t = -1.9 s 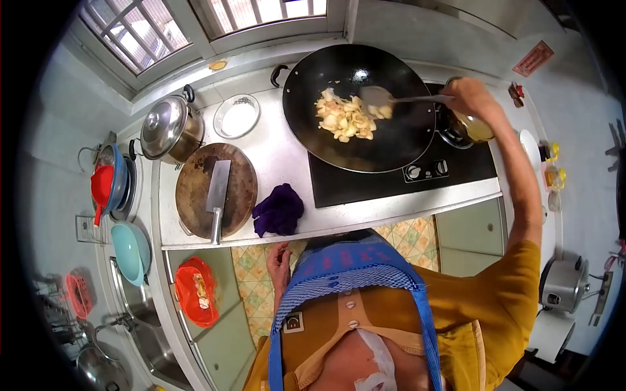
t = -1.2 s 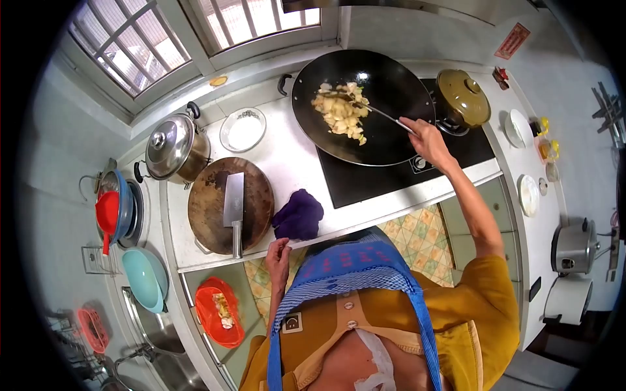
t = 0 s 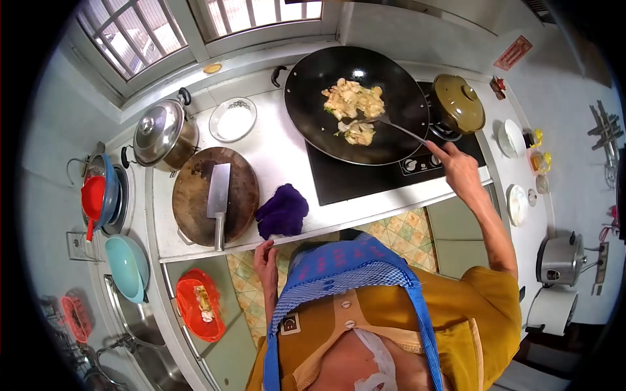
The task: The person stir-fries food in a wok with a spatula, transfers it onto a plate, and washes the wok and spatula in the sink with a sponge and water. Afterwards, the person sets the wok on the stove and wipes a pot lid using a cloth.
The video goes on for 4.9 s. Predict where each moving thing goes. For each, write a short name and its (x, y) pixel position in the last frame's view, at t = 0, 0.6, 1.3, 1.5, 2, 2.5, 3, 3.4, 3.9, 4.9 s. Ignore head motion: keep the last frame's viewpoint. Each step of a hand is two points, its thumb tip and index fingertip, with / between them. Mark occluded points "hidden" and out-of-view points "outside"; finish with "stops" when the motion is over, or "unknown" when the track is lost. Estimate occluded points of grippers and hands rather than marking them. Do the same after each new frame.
metal spatula: (391, 124) (375, 149) (408, 116) (408, 110) (402, 104) (377, 100) (366, 98) (396, 103) (407, 123) (406, 125)
left hand: (274, 250)/(272, 243) (291, 241)/(290, 234) (294, 241)/(294, 234) (295, 238)/(295, 230) (296, 234)/(296, 227) (290, 234)/(289, 227) (290, 230)/(290, 223) (292, 228)/(293, 221) (293, 230)/(294, 223) (294, 224)/(295, 218)
right hand: (452, 163)/(432, 142) (438, 184)/(417, 159) (443, 153)/(437, 132) (449, 157)/(444, 139) (447, 150)/(440, 129) (422, 130)/(405, 112) (405, 136)/(398, 117) (420, 136)/(417, 118) (460, 138)/(442, 125) (451, 151)/(443, 139)

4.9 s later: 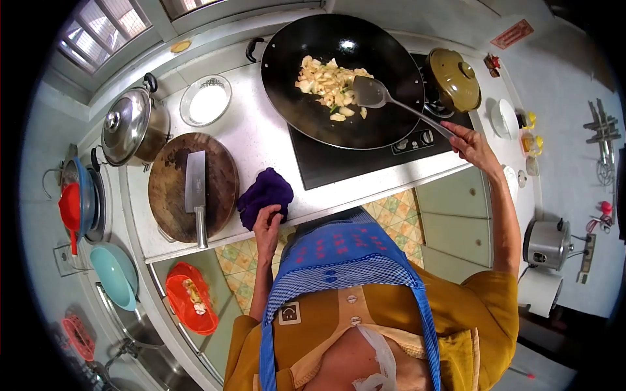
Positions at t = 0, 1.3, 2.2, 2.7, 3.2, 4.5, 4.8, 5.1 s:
metal spatula: (403, 107) (394, 87) (378, 84) (363, 82) (355, 93) (439, 155) (429, 170) (430, 176)
stir-fried food: (331, 84) (344, 78) (339, 82) stops
small slice of food: hidden hidden hidden hidden (298, 112) (352, 192) (339, 204) (351, 226)
left hand: (279, 215)/(279, 209) (312, 220)/(310, 212) (317, 222)/(314, 216) (308, 223)/(304, 216) (296, 211)/(290, 202) (277, 216)/(273, 208) (296, 246)/(299, 232) (324, 250)/(343, 236)
right hand: (453, 139)/(444, 125) (448, 94)/(433, 82) (430, 65)/(409, 65) (411, 51)/(397, 55) (404, 75)/(392, 75) (531, 161)/(521, 137) (526, 181)/(517, 152) (526, 191)/(518, 166)

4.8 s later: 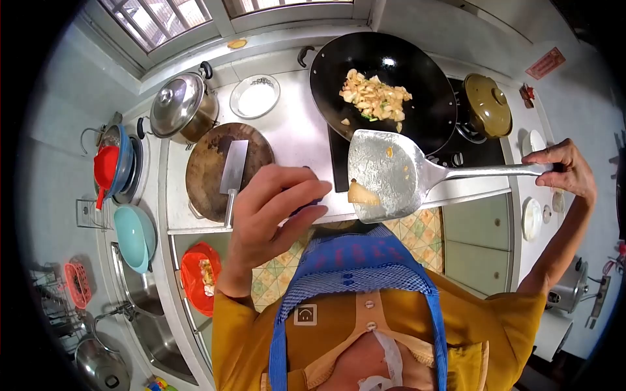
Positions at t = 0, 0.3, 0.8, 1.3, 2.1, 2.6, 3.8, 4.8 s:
metal spatula: (448, 173) (447, 176) (442, 183) (441, 159) (415, 114) (399, 134) (406, 120) (403, 142)
stir-fried food: (376, 97) (376, 97) (376, 97) (376, 97) (374, 95) (371, 91) (377, 100) (376, 110)
small slice of food: (363, 195) (369, 202) (371, 214) hidden hidden hidden hidden hidden
left hand: (319, 206)/(323, 186) (342, 215)/(359, 197) (345, 226)/(370, 214) (364, 308)/(393, 305) (350, 263)/(375, 233) (261, 229)/(268, 218) (289, 203)/(293, 211) (286, 188)/(301, 198)
right hand: (537, 188)/(529, 161) (535, 195)/(530, 173) (527, 198)/(520, 174) (517, 179)/(510, 162) (461, 125)/(454, 114) (451, 141)/(442, 136) (455, 166)/(443, 142) (432, 167)/(437, 160)

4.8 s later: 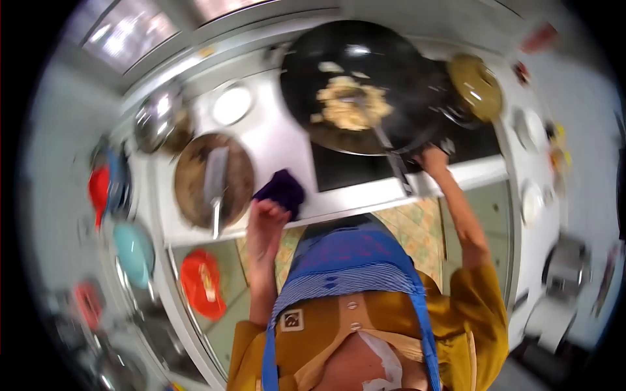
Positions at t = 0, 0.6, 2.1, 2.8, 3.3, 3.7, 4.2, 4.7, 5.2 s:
metal spatula: (379, 137) (379, 137) (379, 137) (379, 137) (379, 137) (379, 137) (372, 124) (424, 117) (388, 117)
left hand: (252, 202)/(267, 211) (216, 243)/(222, 232) (128, 320)/(127, 324) (159, 350)/(158, 350) (139, 323)/(144, 318) (134, 317)/(135, 313) (161, 305)/(153, 307) (288, 198)/(283, 185) (285, 191)/(279, 178)
right hand: (417, 157)/(422, 148) (423, 170)/(430, 185) (214, 318)/(211, 308) (213, 323)/(207, 313) (231, 319)/(231, 310) (238, 322)/(239, 310) (386, 186)/(384, 158) (457, 116)/(453, 117) (428, 120)/(422, 114)

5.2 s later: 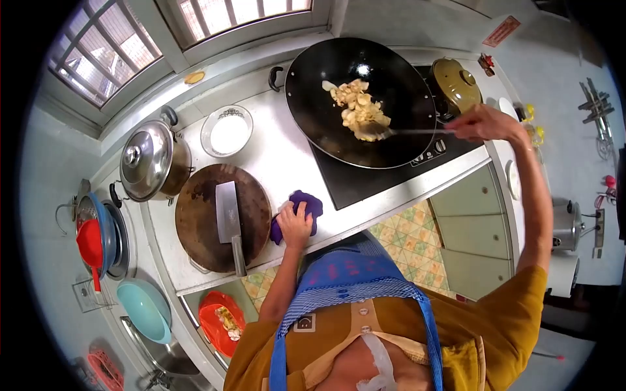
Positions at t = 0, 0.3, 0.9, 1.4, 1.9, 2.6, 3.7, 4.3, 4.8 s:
metal spatula: (406, 131) (396, 113) (382, 69) (419, 121) (400, 104) (395, 125) (396, 143) stops
large white plate: (513, 180) (513, 180) (513, 180) (513, 180) (513, 180) (513, 180) (513, 180) (512, 182) (522, 191)
stir-fried food: (360, 109) (357, 102) (340, 97) (349, 113) (341, 96) (355, 112) (331, 101) stops
purple cloth: (297, 215) (297, 215) (297, 215) (296, 215) (296, 216) (296, 215) (286, 195) (276, 201) (276, 201)
left hand: (309, 214)/(302, 203) (309, 214)/(303, 202) (310, 215)/(304, 202) (310, 215)/(304, 202) (311, 215)/(305, 203) (310, 214)/(303, 203) (341, 219)/(335, 200) (512, 165)/(510, 164) (520, 186)/(519, 187)
right hand: (458, 134)/(448, 129) (437, 125)/(430, 118) (430, 78)/(420, 69) (456, 112)/(454, 115) (439, 135)/(436, 125) (450, 162)/(437, 141) (483, 221)/(477, 216) (502, 249)/(498, 247) (498, 245)/(495, 241)

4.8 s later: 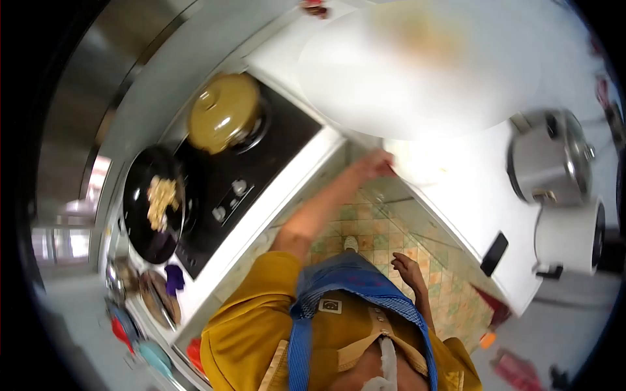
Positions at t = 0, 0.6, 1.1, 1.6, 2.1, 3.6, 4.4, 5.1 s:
metal spatula: (179, 233) (179, 233) (139, 210) (140, 190) (159, 213) (127, 205) (162, 204) (126, 236)
large white plate: (419, 158) (174, 293) (141, 298) (142, 296) (140, 289) (137, 257) (138, 287) (128, 250)
stir-fried food: (161, 202) (161, 202) (160, 203) (169, 206) (167, 201) (172, 222) (169, 262) (170, 212)
silver stove knob: (219, 213) (204, 225) (187, 235) stops
left hand: (392, 162)/(398, 161) (189, 331)/(182, 318) (147, 324)/(146, 313) (147, 322)/(147, 310) (144, 314)/(144, 303) (144, 285)/(144, 274) (144, 311)/(143, 301) (134, 270)/(135, 258)
right hand: (394, 263)/(393, 255) (191, 261)/(183, 240) (138, 224)/(130, 215) (129, 192)/(134, 189) (158, 223)/(163, 219) (130, 233)/(131, 218) (166, 220)/(166, 209) (129, 256)/(119, 249)

